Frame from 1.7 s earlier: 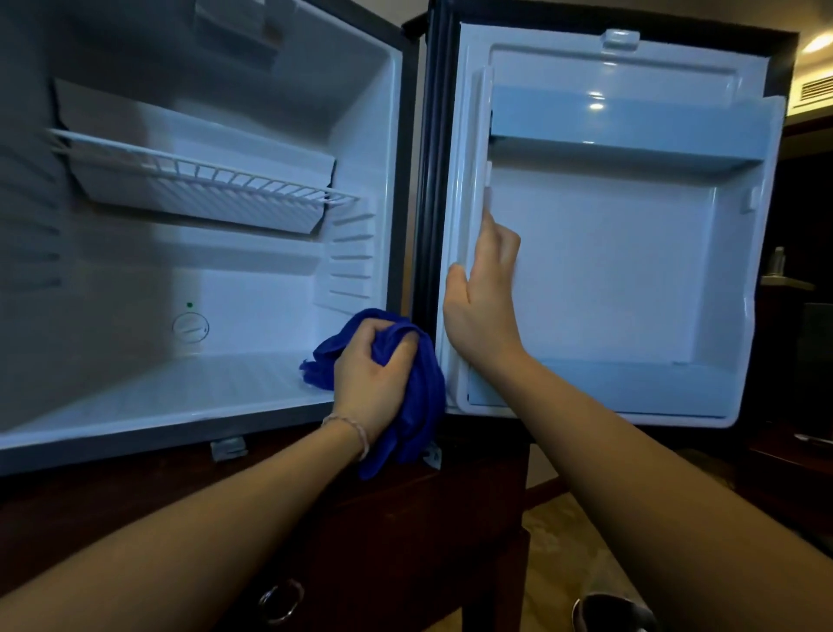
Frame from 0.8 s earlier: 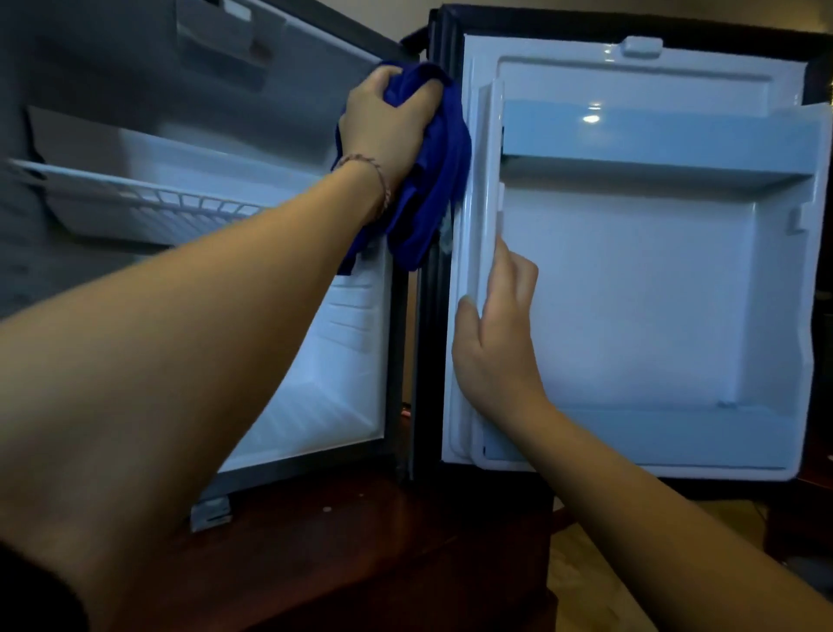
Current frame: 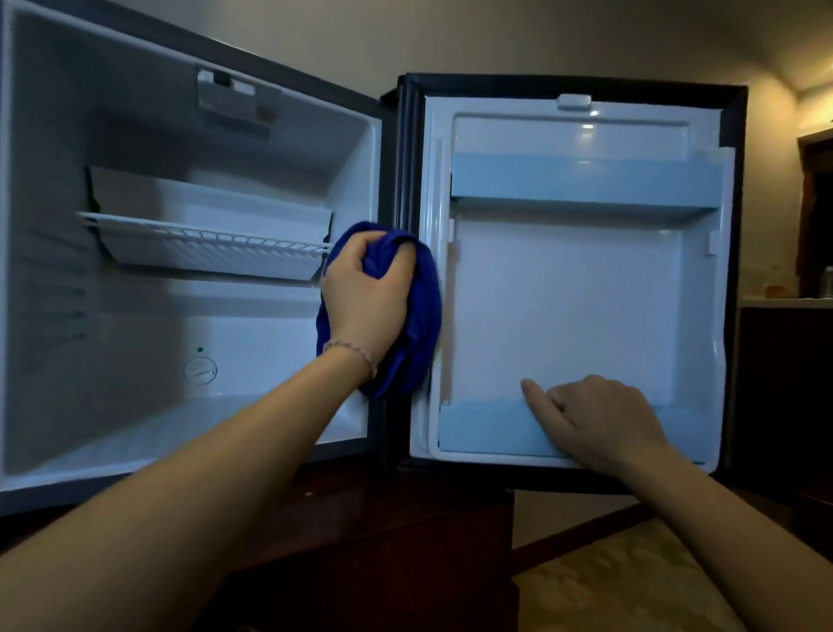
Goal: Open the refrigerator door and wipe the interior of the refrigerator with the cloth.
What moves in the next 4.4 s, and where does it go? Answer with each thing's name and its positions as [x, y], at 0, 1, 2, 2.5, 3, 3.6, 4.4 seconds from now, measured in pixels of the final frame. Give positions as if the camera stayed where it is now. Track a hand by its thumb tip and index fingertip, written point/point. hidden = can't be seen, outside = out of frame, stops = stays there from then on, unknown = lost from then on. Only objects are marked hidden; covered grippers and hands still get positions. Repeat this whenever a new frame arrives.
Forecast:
blue cleaning cloth: [404, 310] [398, 312] [408, 268] [385, 440] [391, 281] [384, 398] [349, 250]
mini refrigerator door with blue shelves: [573, 276] [578, 256] [577, 258] [568, 256] [562, 257] [550, 253] [555, 260]
left hand: [406, 244]/[404, 249] [404, 245]/[406, 250] [414, 190]/[403, 203] [400, 366]/[391, 371] [415, 200]/[387, 197] [404, 340]/[384, 332] [440, 266]/[442, 223]
right hand: [527, 381]/[577, 426] [505, 382]/[542, 419] [507, 393]/[542, 432] [502, 400]/[529, 417] [492, 396]/[527, 445] [494, 401]/[517, 417] [527, 417]/[571, 448]

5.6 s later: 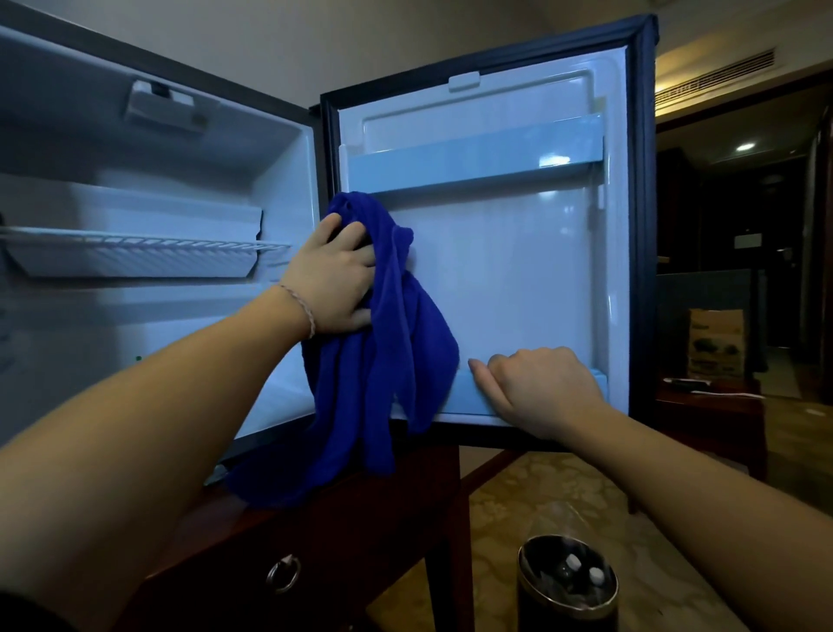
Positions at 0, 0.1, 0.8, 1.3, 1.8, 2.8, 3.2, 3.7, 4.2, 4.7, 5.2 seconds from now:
blue cleaning cloth: [371, 352] [372, 356] [392, 397] [390, 358] [394, 412] [422, 426] [419, 421] [408, 437] [546, 422] [416, 425] [549, 409]
left hand: [386, 298]/[357, 286] [388, 302]/[358, 296] [437, 339]/[431, 294] [417, 265]/[385, 256] [422, 329]/[385, 323] [431, 320]/[415, 337] [431, 310]/[360, 248] [376, 283]/[330, 247] [377, 282]/[330, 247] [384, 275]/[333, 247] [393, 267]/[335, 247]
right hand: [469, 359]/[494, 375] [471, 359]/[498, 377] [473, 354]/[501, 378] [475, 355]/[498, 375] [472, 358]/[499, 381] [468, 353]/[475, 330] [420, 373]/[442, 319] [364, 380]/[386, 325] [496, 379]/[493, 346] [385, 376]/[393, 328] [499, 369]/[494, 330]

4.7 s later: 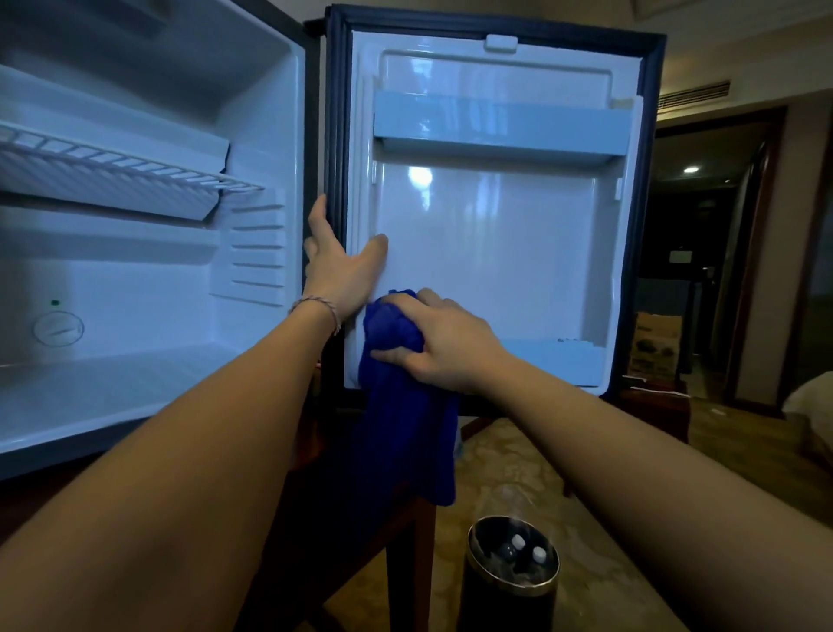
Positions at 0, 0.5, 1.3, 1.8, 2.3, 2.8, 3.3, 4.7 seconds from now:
blue cleaning cloth: [404, 404] [544, 395] [429, 308] [433, 311] [516, 311] [442, 304] [548, 294] [452, 371]
mini refrigerator door with blue shelves: [489, 215] [481, 217] [486, 226] [485, 227] [475, 231] [474, 230] [477, 233] [472, 224]
left hand: [380, 233]/[321, 194] [394, 224]/[323, 194] [389, 228]/[326, 202] [399, 234]/[330, 220] [394, 248]/[326, 224] [397, 250]/[328, 221] [394, 248]/[326, 224] [390, 249]/[321, 223]
right hand: [374, 347]/[384, 295] [495, 349]/[491, 307] [398, 240]/[407, 175] [412, 243]/[413, 202] [506, 211]/[523, 201] [413, 198]/[435, 186] [518, 204]/[537, 193] [424, 299]/[435, 284]

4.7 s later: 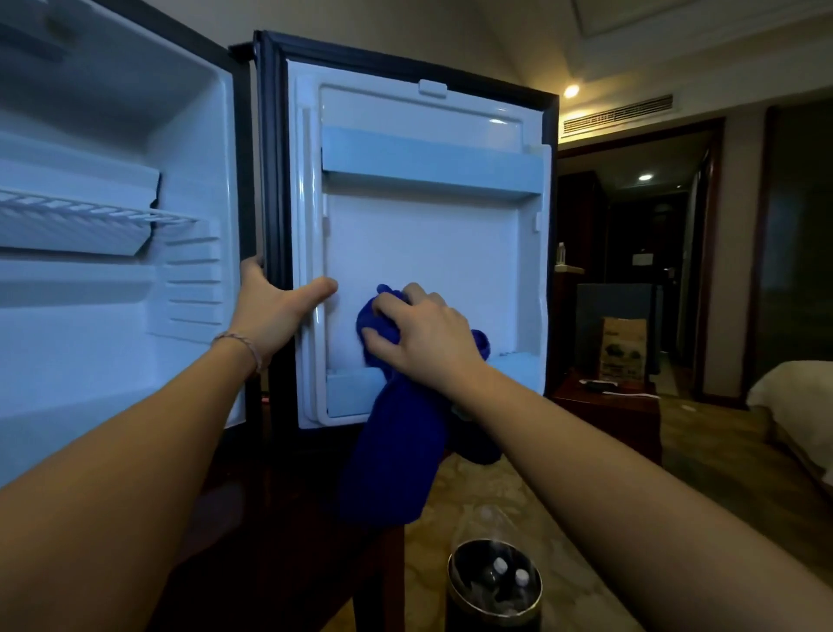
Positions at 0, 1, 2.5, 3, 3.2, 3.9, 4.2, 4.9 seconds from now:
blue cleaning cloth: [406, 404] [576, 309] [547, 343] [556, 347] [546, 327] [590, 321] [585, 245] [573, 506]
left hand: [332, 279]/[260, 254] [412, 344]/[383, 383] [404, 357]/[389, 367] [406, 356]/[389, 369] [408, 353]/[377, 381] [461, 339]/[426, 380] [469, 336]/[428, 382] [454, 340]/[429, 389]
right hand: [371, 330]/[383, 312] [522, 215]/[549, 181] [526, 266]/[554, 221] [523, 265]/[554, 223] [524, 242]/[561, 193] [573, 190]/[610, 174] [604, 92]/[631, 75] [580, 404]/[577, 408]

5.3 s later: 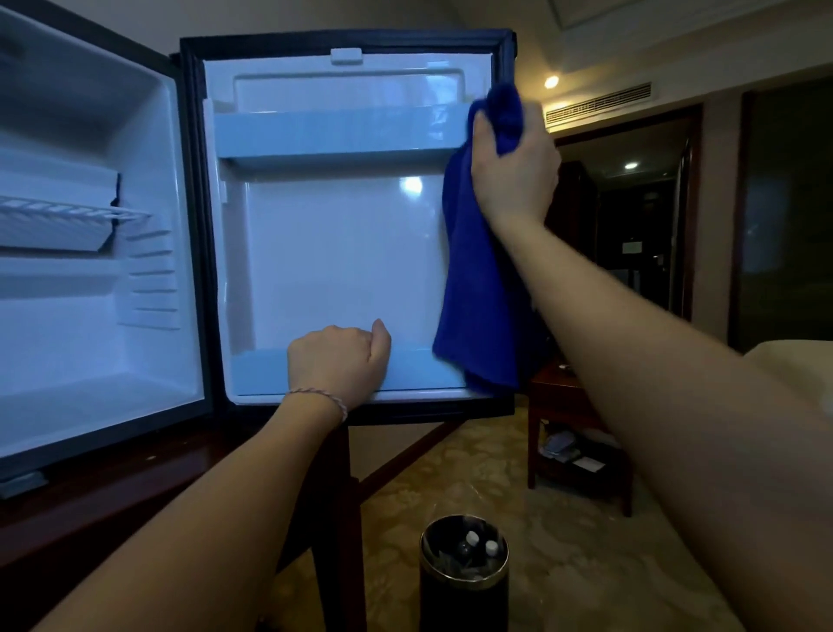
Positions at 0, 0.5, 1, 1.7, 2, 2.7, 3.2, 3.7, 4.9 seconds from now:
blue cleaning cloth: [482, 254] [479, 440] [479, 209] [470, 418] [475, 292] [354, 133] [323, 152] [392, 146] [343, 186]
mini refrigerator door with blue shelves: [354, 228] [355, 229] [355, 230] [354, 228] [359, 230] [375, 130] [361, 127] [340, 131] [346, 160]
left hand: [374, 318]/[355, 368] [376, 317]/[356, 366] [368, 318]/[348, 367] [378, 318]/[357, 364] [403, 318]/[378, 347] [292, 49]/[281, 80] [303, 54]/[289, 92] [312, 61]/[299, 99] [311, 101]/[282, 129]
right hand: [482, 117]/[494, 115] [491, 333]/[489, 333] [478, 67]/[493, 63] [486, 316]/[494, 306] [479, 205]/[494, 198] [295, 106]/[301, 105] [274, 117]/[292, 137] [339, 129]/[355, 150] [314, 157]/[322, 170]

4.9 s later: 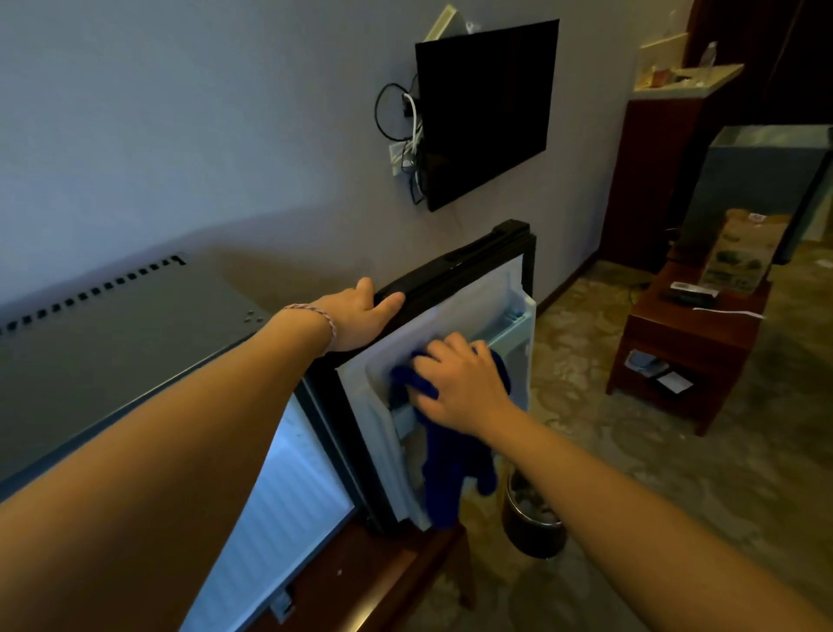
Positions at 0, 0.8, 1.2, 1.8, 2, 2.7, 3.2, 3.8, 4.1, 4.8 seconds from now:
blue cleaning cloth: [450, 430] [392, 390] [425, 366] [397, 367] [406, 366] [401, 371] [462, 337] [415, 372] [454, 343] [451, 439]
mini refrigerator door with blue shelves: [449, 375] [444, 362] [423, 362] [416, 360] [423, 359] [420, 363] [418, 365] [428, 368] [426, 365] [441, 387]
left hand: [401, 295]/[370, 302] [397, 289]/[370, 304] [390, 288]/[364, 303] [386, 282]/[359, 296] [387, 283]/[361, 299] [388, 283]/[361, 299] [389, 286]/[364, 300] [390, 287]/[362, 302] [389, 285]/[361, 298] [331, 367]/[312, 334]
right hand: [416, 387]/[423, 369] [413, 303]/[422, 317] [462, 280]/[461, 286] [421, 295]/[422, 302] [433, 291]/[435, 301] [426, 298]/[431, 306] [483, 258]/[482, 266] [451, 288]/[460, 296] [481, 261]/[487, 267] [406, 347]/[417, 345]

